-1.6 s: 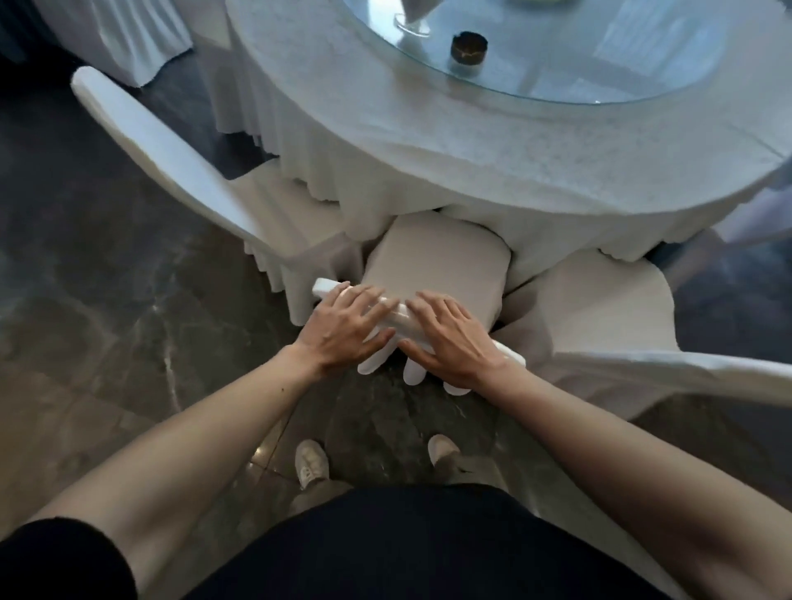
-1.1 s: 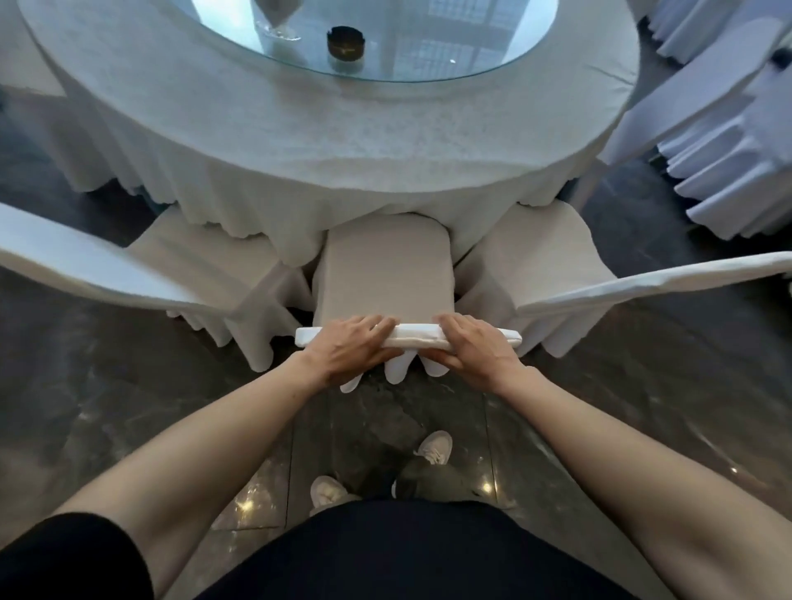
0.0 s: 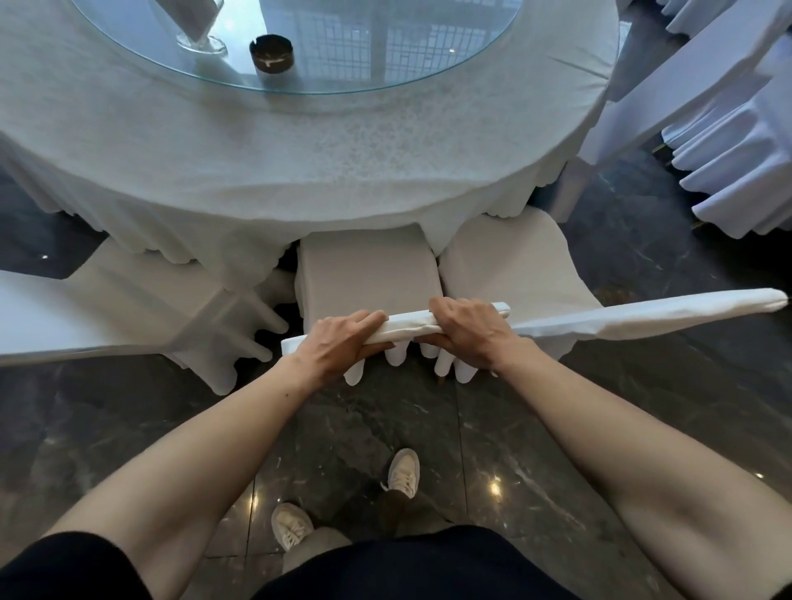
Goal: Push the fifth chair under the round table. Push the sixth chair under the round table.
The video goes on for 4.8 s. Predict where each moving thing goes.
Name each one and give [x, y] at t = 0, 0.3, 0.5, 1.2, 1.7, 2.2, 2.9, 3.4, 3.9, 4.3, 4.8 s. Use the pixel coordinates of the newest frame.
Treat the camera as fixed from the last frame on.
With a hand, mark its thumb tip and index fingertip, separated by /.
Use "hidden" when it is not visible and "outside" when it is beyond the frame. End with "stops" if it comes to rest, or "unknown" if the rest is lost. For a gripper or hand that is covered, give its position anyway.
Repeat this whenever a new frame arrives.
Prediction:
white covered banquet chair: [377, 301] [376, 301] [379, 304] [382, 309] [381, 310] [380, 310] [362, 314] stops
white covered banquet chair: [111, 309] [111, 309] [111, 309] [111, 309] [111, 309] [111, 309] [111, 309] [111, 309] [111, 309] [80, 290] [110, 293]
left hand: [391, 342]/[378, 322] [388, 349]/[374, 332] [396, 364]/[381, 346] [404, 374]/[391, 352] [404, 375]/[392, 353] [402, 377]/[393, 353] [291, 383]/[284, 347] outside outside outside outside
right hand: [416, 333]/[440, 316] [415, 343]/[438, 325] [424, 355]/[449, 337] [429, 364]/[453, 341] [425, 366]/[451, 343] [427, 368]/[450, 346] [324, 368]/[333, 326] outside outside outside outside

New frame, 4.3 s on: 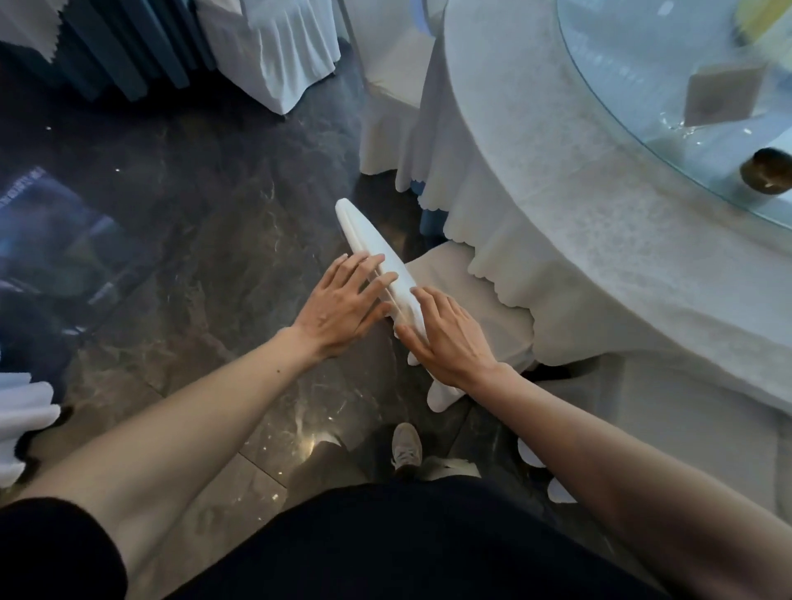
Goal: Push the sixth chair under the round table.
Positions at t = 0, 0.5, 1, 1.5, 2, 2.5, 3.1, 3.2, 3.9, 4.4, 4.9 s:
white covered banquet chair: [427, 291] [441, 301] [448, 321] [479, 372] [496, 397] [494, 408] [514, 402] [515, 402] [520, 415] stops
left hand: [389, 303]/[389, 277] [367, 273]/[383, 256] [381, 320]/[402, 305] [485, 475]/[505, 445] [533, 557]/[541, 513] [534, 562]/[545, 531] [582, 547]/[585, 512] [585, 549]/[588, 515] [598, 587]/[600, 551] [600, 598]/[599, 560] [601, 599]/[601, 559]
right hand: [398, 324]/[414, 293] [378, 305]/[402, 295] [402, 351]/[427, 348] [523, 493]/[542, 481] [572, 563]/[590, 550] [573, 570]/[593, 560] [613, 543]/[636, 539] [612, 540]/[637, 541] [639, 587]/[650, 573] [640, 590]/[648, 578] [640, 599]/[645, 578]

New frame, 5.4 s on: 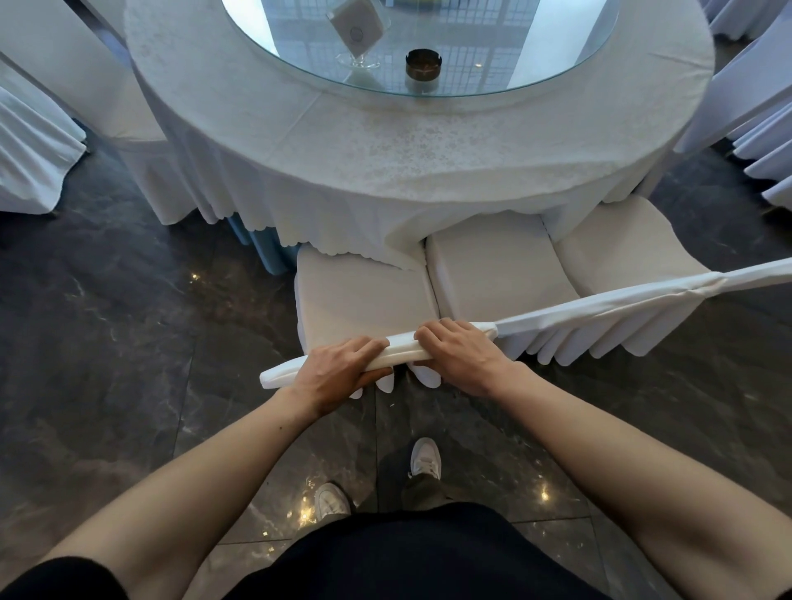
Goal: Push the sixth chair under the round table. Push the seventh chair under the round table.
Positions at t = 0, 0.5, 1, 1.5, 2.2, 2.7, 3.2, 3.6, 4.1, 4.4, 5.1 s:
white covered banquet chair: [724, 105] [724, 105] [724, 105] [724, 105] [724, 105] [724, 105] [724, 105] [724, 105] [724, 105] [724, 105] [747, 70]
left hand: [388, 366]/[383, 342] [390, 363]/[387, 335] [485, 375]/[489, 337] outside outside outside outside outside outside outside outside
right hand: [417, 356]/[425, 342] [415, 353]/[422, 335] [511, 354]/[528, 321] outside outside outside outside outside outside outside outside

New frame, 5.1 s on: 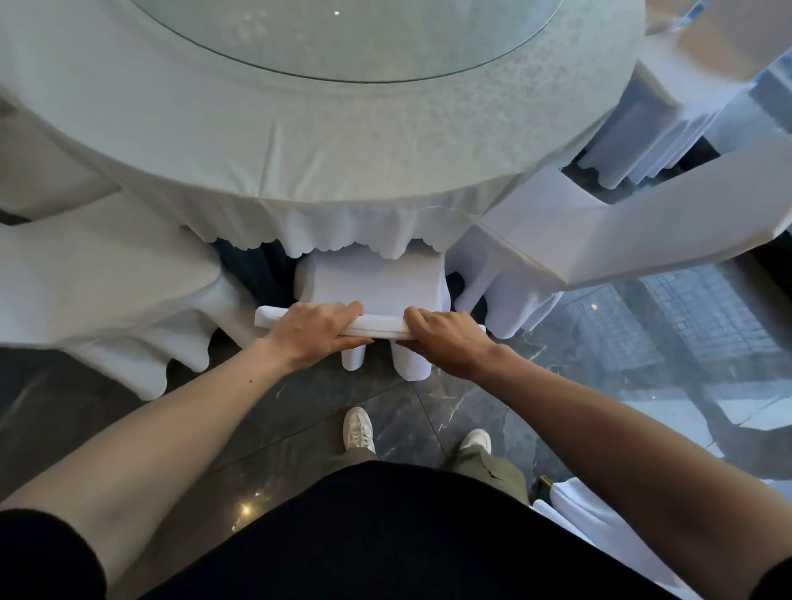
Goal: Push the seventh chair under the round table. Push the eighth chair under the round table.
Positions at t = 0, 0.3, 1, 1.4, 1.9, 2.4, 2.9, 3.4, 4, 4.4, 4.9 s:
white covered banquet chair: [375, 303] [387, 311] [422, 337] [422, 338] [400, 303] [397, 300] [396, 295] [392, 313] stops
left hand: [371, 333]/[350, 315] [427, 359]/[396, 343] [559, 401]/[520, 384] [541, 391]/[512, 375] [499, 344]/[464, 327] [499, 341]/[468, 329] [500, 339]/[478, 326] [640, 271]/[617, 255] outside outside outside
right hand: [401, 337]/[420, 324] [453, 357]/[459, 339] [576, 384]/[559, 360] [568, 373]/[555, 353] [521, 329]/[510, 310] [521, 332]/[512, 316] [525, 329]/[516, 311] [666, 257]/[648, 238] outside outside outside

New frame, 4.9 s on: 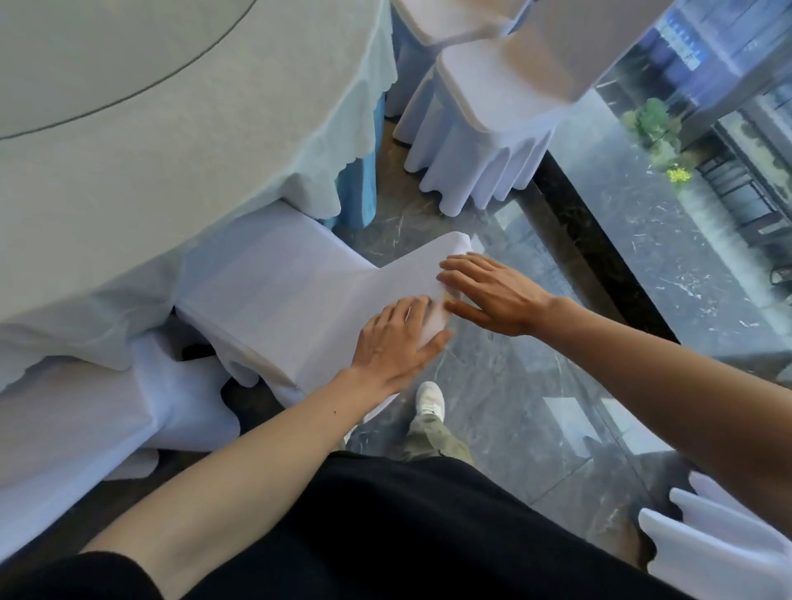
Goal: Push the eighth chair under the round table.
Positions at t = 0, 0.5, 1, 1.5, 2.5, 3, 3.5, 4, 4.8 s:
white covered banquet chair: [340, 315] [324, 303] [322, 324] [303, 354] [273, 343] [266, 344] [259, 341] [251, 329] [260, 341]
left hand: [445, 330]/[424, 304] [439, 328]/[416, 315] [421, 375]/[396, 362] [350, 499]/[334, 465] [237, 467]/[229, 432] [206, 477]/[199, 445] [202, 478]/[194, 453] [197, 459]/[187, 438] [196, 479]/[191, 449]
right hand: [447, 300]/[444, 278] [446, 301]/[434, 282] [433, 346]/[437, 320] [370, 466]/[385, 423] [274, 435]/[298, 397] [246, 446]/[277, 408] [226, 464]/[266, 417] [225, 444]/[263, 402] [231, 459]/[267, 417]

